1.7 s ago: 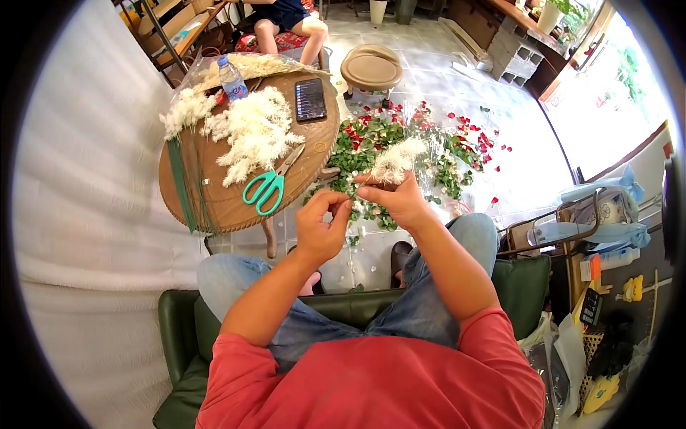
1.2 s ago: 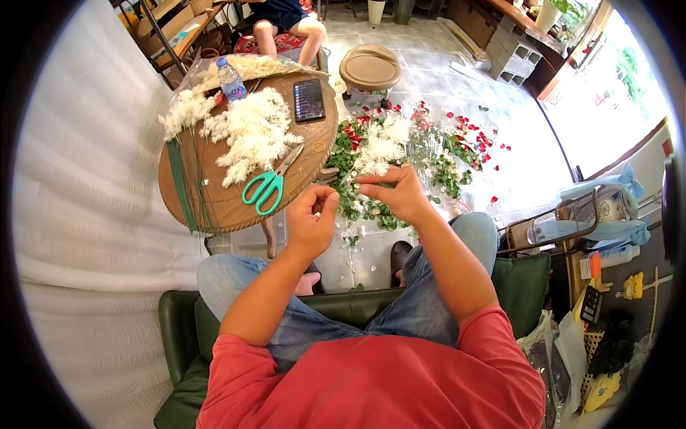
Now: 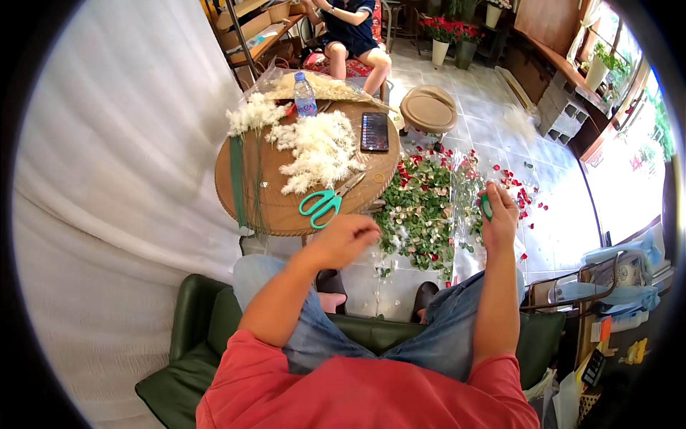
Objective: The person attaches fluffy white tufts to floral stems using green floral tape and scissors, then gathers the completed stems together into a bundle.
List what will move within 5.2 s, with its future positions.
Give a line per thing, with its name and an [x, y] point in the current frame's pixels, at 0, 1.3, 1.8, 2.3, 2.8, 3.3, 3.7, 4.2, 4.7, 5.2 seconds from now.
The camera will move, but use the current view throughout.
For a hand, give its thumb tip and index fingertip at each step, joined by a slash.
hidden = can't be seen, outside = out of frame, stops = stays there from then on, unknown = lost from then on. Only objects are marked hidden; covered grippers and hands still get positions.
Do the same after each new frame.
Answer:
green floral tape roll: [487, 207] [452, 225] [449, 227] [437, 227] [432, 233] [426, 239] [415, 239] [410, 245] [396, 253] [396, 253]
thin green floral wire: hidden hidden hidden [260, 156] [404, 246] [406, 251] [397, 249] [396, 257] [385, 255] [386, 254]
slim fluffy white tuft: hidden hidden hidden hidden hidden hidden hidden [286, 128] [377, 141] [368, 150]
left hand: [375, 237]/[375, 234] [229, 194]/[226, 196] [228, 200]/[226, 205] [267, 178]/[270, 177] [402, 259]/[400, 256] [286, 149]/[285, 152] [287, 156]/[286, 158] [302, 157]/[302, 154] [371, 190]/[374, 184] [376, 192]/[377, 187]
right hand: [492, 187]/[487, 184] [437, 217]/[434, 208] [435, 221]/[432, 211] [422, 221]/[422, 213] [416, 225]/[414, 223] [409, 233]/[412, 235] [400, 236]/[402, 235] [396, 244]/[396, 240] [385, 256]/[385, 253] [385, 254]/[387, 252]

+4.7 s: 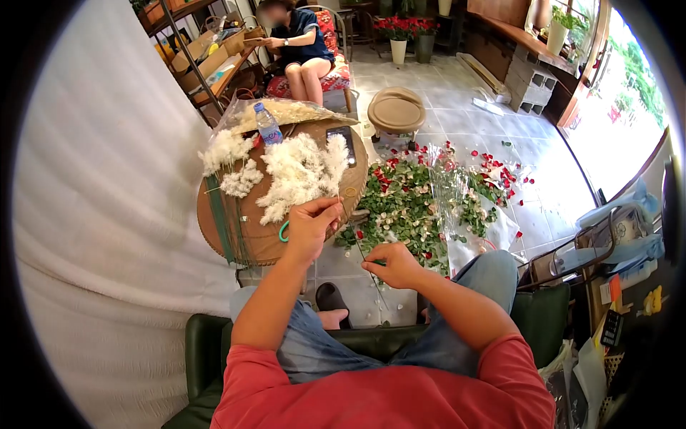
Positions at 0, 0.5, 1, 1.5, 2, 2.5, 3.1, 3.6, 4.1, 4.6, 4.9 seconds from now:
green floral tape roll: [378, 263] [378, 262] [374, 266] [375, 261] [402, 233] [407, 223] hidden hidden hidden hidden hidden
thin green floral wire: [368, 266] [369, 265] [362, 271] [354, 263] [357, 278] [356, 283] [355, 289] hidden hidden hidden hidden
slim fluffy white tuft: [336, 159] [329, 169] [364, 185] [336, 173] [376, 179] [404, 189] [406, 190] [422, 198] [415, 189] [425, 197] [430, 195]
left hand: [338, 207]/[341, 201] [345, 209]/[345, 203] [348, 209]/[350, 203] [349, 210]/[351, 208] [373, 220]/[375, 214] [382, 224]/[384, 217] [388, 230]/[389, 225] stops
right hand: [367, 267]/[368, 265] [368, 265]/[369, 263] [362, 272]/[363, 269] [367, 265]/[365, 261] [389, 233]/[393, 205] [391, 222]/[402, 209] [392, 225]/[393, 225] [393, 222]/[391, 222] [393, 221]/[392, 224] [395, 222]/[390, 221] [401, 216]/[396, 213]

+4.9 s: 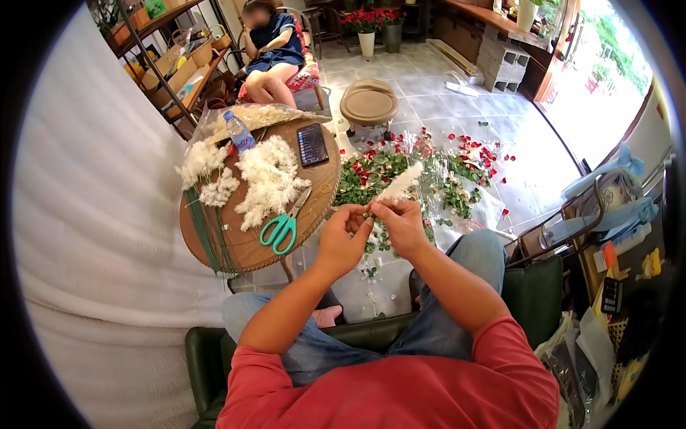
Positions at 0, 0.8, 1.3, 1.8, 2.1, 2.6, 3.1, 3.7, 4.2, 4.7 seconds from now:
green floral tape roll: hidden [382, 215] [376, 210] [374, 212] [373, 208] hidden hidden [373, 204] [375, 204] [383, 198]
slim fluffy white tuft: [402, 182] [418, 187] [407, 163] [390, 162] [393, 158] [395, 166] [392, 170] [388, 161] [392, 170] [390, 154]
left hand: [366, 218]/[365, 220] [367, 218]/[366, 220] [371, 220]/[371, 226] [370, 221]/[368, 220] [364, 218]/[369, 225] [366, 213]/[368, 226] [367, 216]/[369, 224] [359, 211]/[356, 211] [361, 212]/[367, 227] [363, 202]/[357, 199]
right hand: [375, 206]/[370, 204] [382, 198]/[373, 198] [380, 203]/[366, 198] [379, 206]/[367, 202] [383, 205]/[367, 197] [376, 202]/[369, 196] [376, 200]/[370, 194] [375, 206]/[367, 193] [372, 202]/[366, 194] [373, 199]/[372, 188]

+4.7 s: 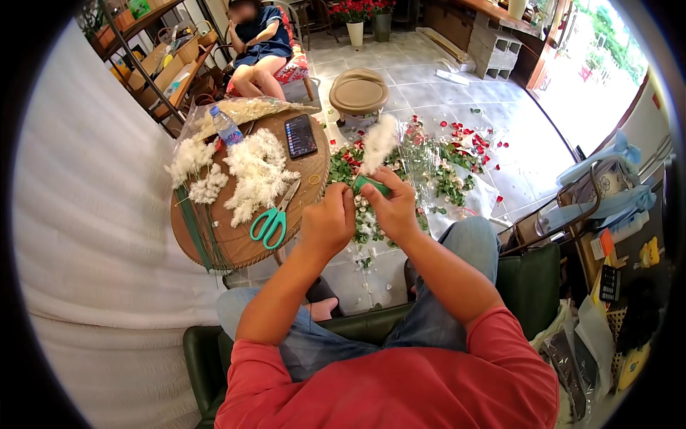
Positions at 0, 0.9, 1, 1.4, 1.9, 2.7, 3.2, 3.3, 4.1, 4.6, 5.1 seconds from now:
teal-handled scissors: [274, 216] [274, 216] [274, 216] [274, 216] [274, 216] [281, 215] [296, 213] [306, 215] [362, 245] [360, 244] [355, 245]
green floral tape roll: [372, 188] [375, 186] [366, 185] [366, 189] hidden hidden hidden [400, 200] [393, 209] stops
thin green floral wire: [335, 272] [340, 270] [340, 270] [328, 274] [327, 274] [370, 244] [383, 246] [383, 245] [370, 271] stops
slim fluffy white tuft: [378, 143] [365, 149] [370, 146] [384, 157] [388, 164] [396, 154] [400, 159] [402, 155] [388, 163] [391, 167] [397, 172]
left hand: [351, 193]/[345, 190] [362, 197]/[371, 205] [359, 196]/[367, 200] [350, 195]/[356, 201] [353, 195]/[358, 203] [275, 229]/[266, 221] [286, 230]/[276, 221] [308, 229]/[301, 220] [364, 267]/[365, 259] [361, 267]/[363, 260] [358, 266]/[357, 256]
right hand: [362, 189]/[361, 178] [367, 185]/[363, 177] [372, 182]/[366, 174] [366, 189]/[360, 185] [371, 187]/[362, 182] [382, 191]/[379, 192] [390, 190]/[390, 192] [393, 186]/[390, 189] [387, 190]/[382, 196] stops

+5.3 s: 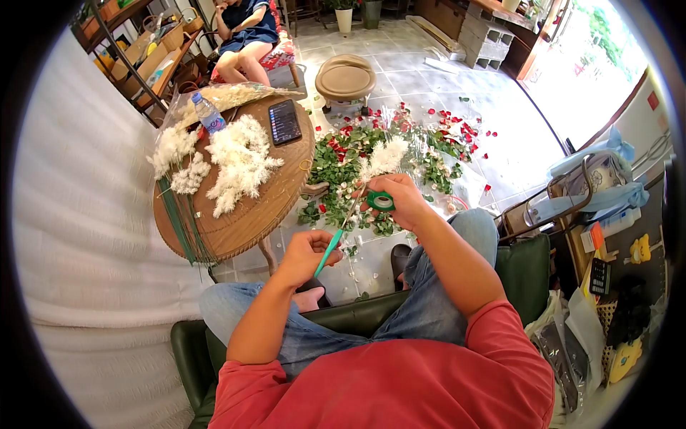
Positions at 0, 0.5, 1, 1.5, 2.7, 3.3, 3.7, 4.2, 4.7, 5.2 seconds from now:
teal-handled scissors: [339, 234] [339, 232] [278, 216] [263, 204] stops
green floral tape roll: [381, 201] [379, 201] [384, 194] [369, 218] [368, 212] [431, 158] [390, 184] [381, 191] [372, 197] [363, 203]
thin green floral wire: [352, 263] [351, 264] [351, 256] [346, 272] [347, 274] [384, 191] [163, 175] [184, 202] hidden hidden
slim fluffy white tuft: [385, 158] [390, 165] [396, 167] [381, 186] [354, 175] [455, 120] [142, 73] [163, 146] hidden hidden
large fluffy white tuft: [190, 175] [190, 175] [190, 175] [190, 175] [190, 175] [190, 175] [190, 175] [190, 175] [190, 175] [163, 152]
left hand: [341, 255]/[339, 245] [341, 256]/[338, 246] [281, 232]/[274, 229] [328, 228]/[320, 212] [344, 228]/[349, 228] [343, 260]/[341, 255] [202, 212]/[205, 210] [200, 223]/[198, 226] [158, 194]/[159, 191] [126, 189]/[127, 195]
right hand: [373, 182]/[363, 189] [372, 185]/[360, 185] [377, 178]/[370, 173] [359, 206]/[347, 200] [348, 220]/[345, 215] [433, 135]/[429, 134] [384, 173]/[377, 166] [361, 195]/[355, 184] [353, 196]/[350, 187] [349, 207]/[344, 200]

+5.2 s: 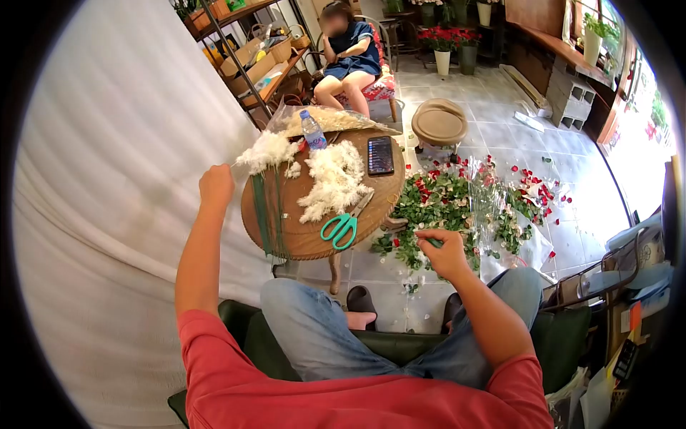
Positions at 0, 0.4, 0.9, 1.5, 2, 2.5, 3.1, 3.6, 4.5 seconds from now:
large fluffy white tuft: [268, 153] [357, 169] [434, 217] [460, 211] [447, 210] [449, 210] [449, 212] [443, 213] [443, 213]
left hand: [226, 174]/[225, 178] [343, 211]/[347, 209] [405, 253]/[405, 254] [322, 216]/[318, 212] [280, 203]/[271, 203] [282, 204]/[271, 204] [272, 203]/[266, 204] [266, 199]/[264, 205] [263, 208]/[257, 208]
right hand: [422, 243]/[418, 235] [414, 247]/[414, 242] [408, 248]/[407, 246] [422, 235]/[423, 235] [415, 238]/[417, 239] [417, 241]/[420, 242] [416, 242]/[418, 244] stops

